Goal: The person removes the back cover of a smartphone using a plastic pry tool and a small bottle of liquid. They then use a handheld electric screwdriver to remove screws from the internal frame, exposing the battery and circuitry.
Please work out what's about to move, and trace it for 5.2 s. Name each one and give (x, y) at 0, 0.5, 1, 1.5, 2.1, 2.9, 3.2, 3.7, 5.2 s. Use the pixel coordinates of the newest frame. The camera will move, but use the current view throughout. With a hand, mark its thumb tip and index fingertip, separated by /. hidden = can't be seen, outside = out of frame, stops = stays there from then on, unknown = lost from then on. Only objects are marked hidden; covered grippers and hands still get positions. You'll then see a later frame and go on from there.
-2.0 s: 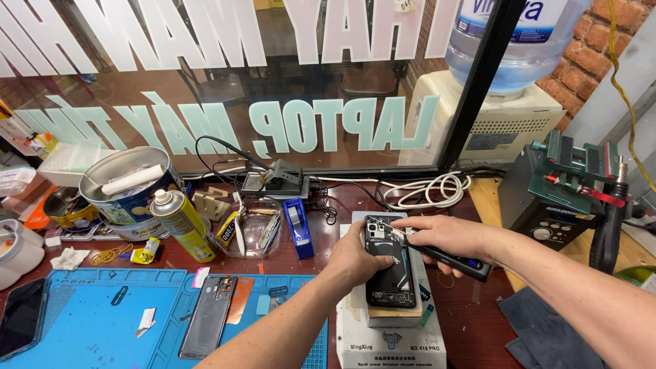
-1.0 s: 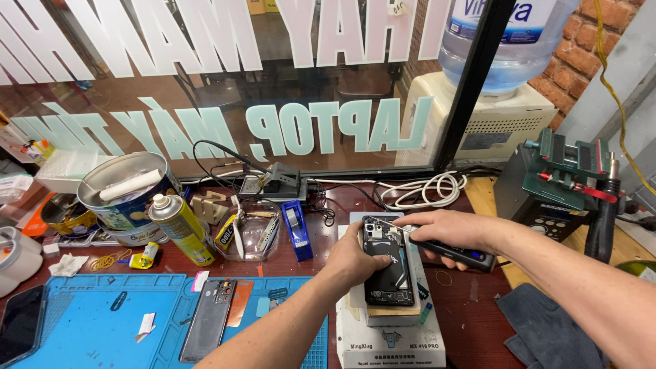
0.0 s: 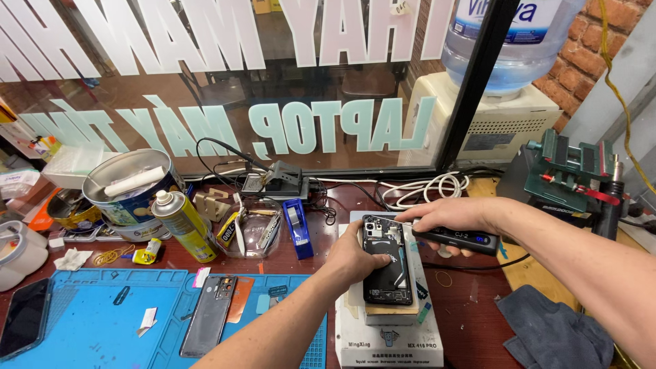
black handheld electric screwdriver: (456, 238) (473, 243) (496, 264) (469, 277) (461, 271) (456, 267) (452, 266) (453, 256) (456, 249)
right hand: (419, 230)/(397, 220) (433, 234)/(413, 222) (460, 241)/(446, 224) (434, 250)/(420, 231) (425, 245)/(412, 228) (420, 245)/(405, 227) (419, 246)/(400, 227) (419, 239)/(397, 223) (421, 237)/(398, 222)

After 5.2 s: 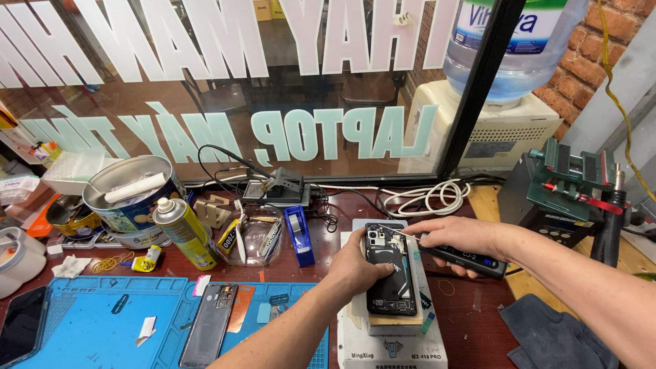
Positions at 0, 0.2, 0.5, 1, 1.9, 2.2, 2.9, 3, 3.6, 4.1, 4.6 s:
black handheld electric screwdriver: (461, 258) (458, 258) (456, 257) (452, 250) (449, 249) (453, 254) (462, 271) (464, 270) (478, 292) (443, 285) (425, 293)
left hand: (391, 271)/(362, 230) (392, 272)/(362, 230) (392, 272)/(362, 230) (391, 272)/(351, 229) (391, 268)/(350, 246) (390, 268)/(351, 247) (390, 268)/(357, 253) (390, 268)/(358, 253) (379, 255)/(352, 240) (375, 293)/(365, 298) (388, 286)/(373, 299)
right hand: (426, 246)/(402, 231) (425, 245)/(400, 231) (423, 245)/(397, 231) (415, 242)/(394, 229) (412, 246)/(388, 240) (414, 251)/(390, 243) (424, 267)/(396, 259) (425, 266)/(395, 257) (442, 257)/(432, 238) (425, 246)/(419, 238) (403, 277)/(419, 251)

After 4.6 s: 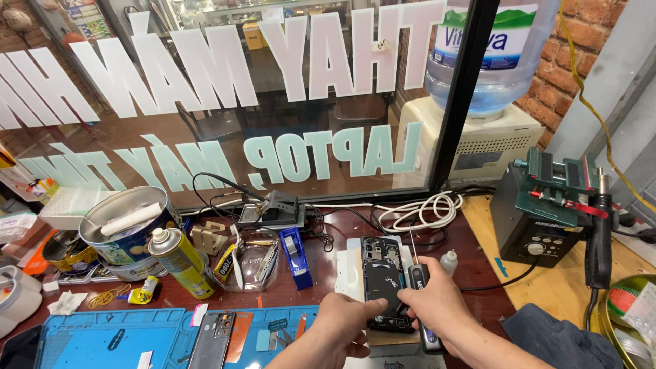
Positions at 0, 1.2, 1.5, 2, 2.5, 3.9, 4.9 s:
opened black smartphone: (385, 283) (376, 255) stops
black handheld electric screwdriver: (423, 307) (440, 314) (433, 314) (425, 314) (437, 308) (433, 311) (428, 313)
left hand: (386, 303)/(372, 318) (351, 253)/(354, 255) stops
right hand: (400, 293)/(414, 266) (407, 273)/(401, 250) (397, 277)/(389, 253) (386, 280)/(377, 258) (397, 271)/(386, 251) (393, 277)/(384, 256) (390, 279)/(381, 259)

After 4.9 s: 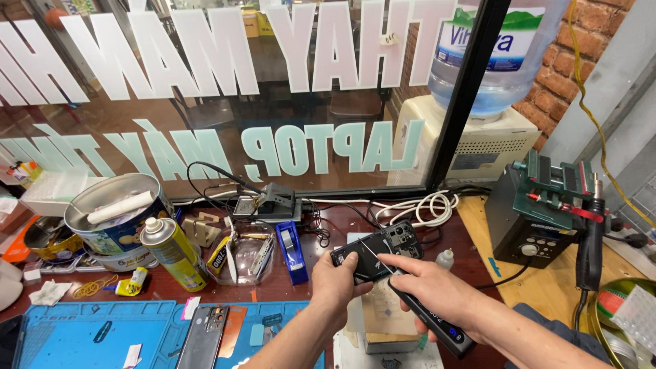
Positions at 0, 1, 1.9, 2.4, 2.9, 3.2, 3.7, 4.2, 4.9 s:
black handheld electric screwdriver: (429, 314) (425, 308) (409, 325) (415, 317) (415, 321) (416, 317) (412, 322) (425, 319) (435, 307)
left hand: (354, 254)/(354, 256) (353, 259)/(352, 257) (357, 267)/(357, 257) stops
right hand: (393, 279)/(383, 258) (391, 283)/(367, 259) (368, 291)/(354, 267) (374, 290)/(358, 265) (373, 292)/(359, 266) (375, 288)/(363, 263) (373, 293)/(354, 270) (385, 286)/(371, 262) (395, 276)/(384, 251)

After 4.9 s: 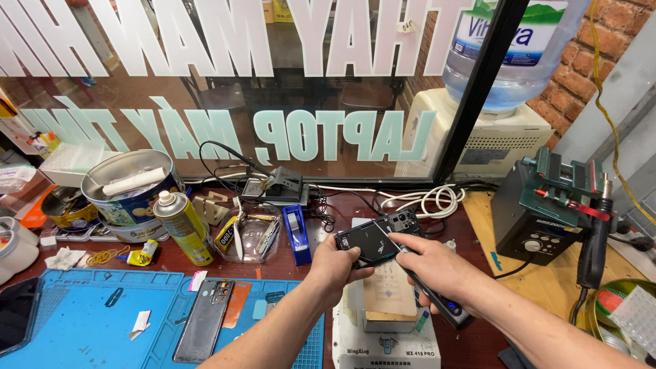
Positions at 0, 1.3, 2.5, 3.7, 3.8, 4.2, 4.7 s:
black handheld electric screwdriver: (434, 290) (456, 281) (452, 280) (446, 284) (446, 284) (437, 285) (435, 284)
right hand: (397, 258)/(387, 235) (421, 247)/(413, 226) (415, 250)/(404, 227) (408, 253)/(397, 231) (407, 252)/(397, 230) (400, 256)/(388, 234) (397, 256)/(384, 234)

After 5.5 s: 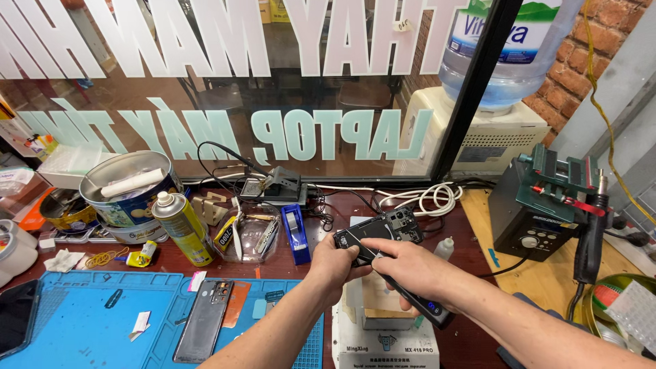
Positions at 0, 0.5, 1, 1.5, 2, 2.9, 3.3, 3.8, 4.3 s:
black handheld electric screwdriver: (412, 291) (410, 292) (422, 286) (422, 290) (422, 288) (416, 292) (422, 285) (421, 281) (436, 279)
right hand: (377, 264)/(362, 241) (376, 268)/(356, 244) (386, 258)/(374, 237) (384, 262)/(372, 240) (384, 260)/(371, 239) (381, 265)/(364, 240) (385, 255)/(373, 234) (384, 256)/(373, 235) (398, 248)/(388, 230)

